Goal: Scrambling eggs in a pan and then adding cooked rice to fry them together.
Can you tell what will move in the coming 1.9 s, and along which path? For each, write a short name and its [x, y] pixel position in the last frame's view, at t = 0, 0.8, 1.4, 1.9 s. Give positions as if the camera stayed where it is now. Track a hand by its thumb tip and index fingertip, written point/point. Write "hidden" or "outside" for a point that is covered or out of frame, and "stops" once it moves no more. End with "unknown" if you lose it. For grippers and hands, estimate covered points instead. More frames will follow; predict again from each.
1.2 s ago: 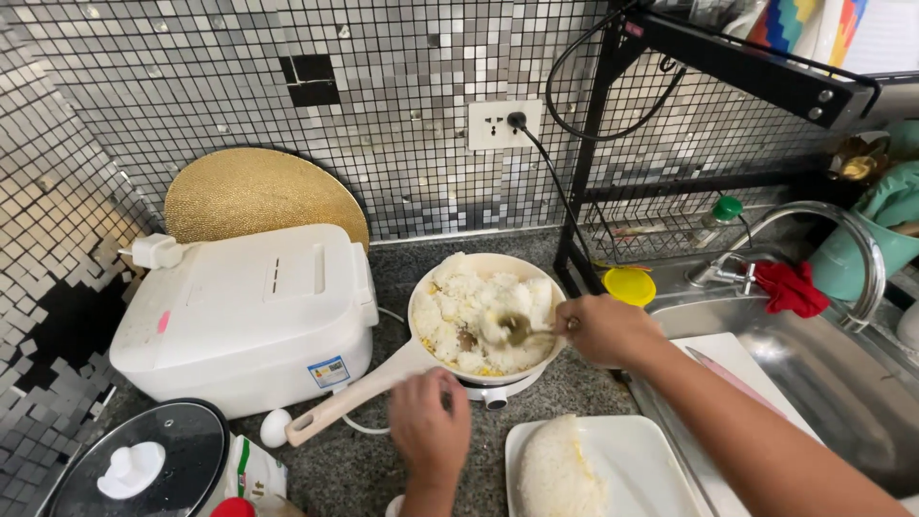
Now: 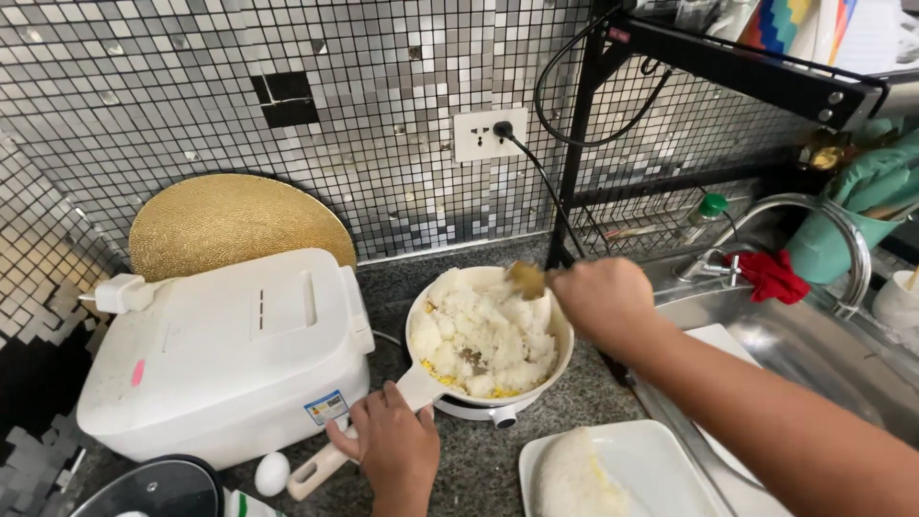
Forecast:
gold metal spoon: [534, 281] [514, 293] [559, 291] [542, 288]
left hand: [425, 414]/[386, 388] [441, 400]/[397, 387] [404, 422]/[383, 383] [394, 424]/[387, 416]
right hand: [572, 298]/[572, 299] [553, 311]/[537, 298] [597, 313]/[593, 311] [588, 307]/[583, 303]

